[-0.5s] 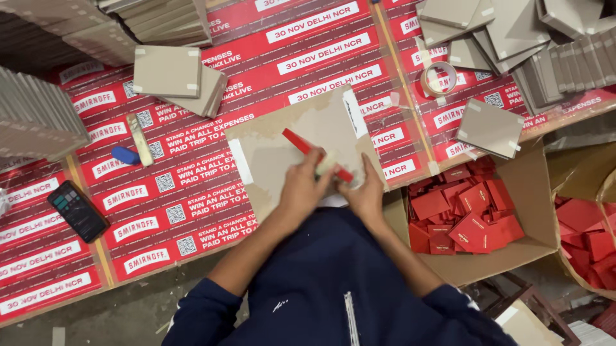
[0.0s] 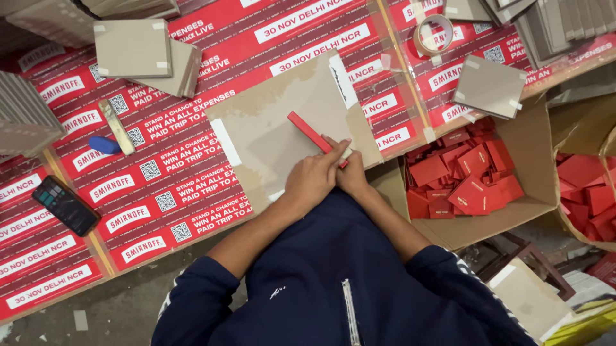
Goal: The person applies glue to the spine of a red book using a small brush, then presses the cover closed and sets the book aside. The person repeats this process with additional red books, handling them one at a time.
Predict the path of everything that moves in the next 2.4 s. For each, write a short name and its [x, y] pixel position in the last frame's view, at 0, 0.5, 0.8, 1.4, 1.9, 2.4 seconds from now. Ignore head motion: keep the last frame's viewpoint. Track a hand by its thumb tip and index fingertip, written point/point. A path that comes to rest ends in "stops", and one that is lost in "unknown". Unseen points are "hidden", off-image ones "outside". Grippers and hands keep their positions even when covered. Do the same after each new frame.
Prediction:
thin red book: [319, 139] [315, 138] [315, 131] [306, 137] [302, 137] [301, 140]
small cream-colored hand tool: [344, 155] [328, 144] [268, 92] [287, 118] [304, 131] [301, 125]
left hand: [334, 162]/[345, 138] [322, 155]/[333, 141] [269, 102]/[267, 80] [283, 122]/[292, 104] [301, 140]/[302, 116] [302, 136]/[300, 111]
right hand: [328, 160]/[324, 138] [328, 162]/[326, 162] [318, 150]/[322, 134] [308, 147]/[313, 131] [303, 146]/[302, 140] [308, 150]/[301, 136]

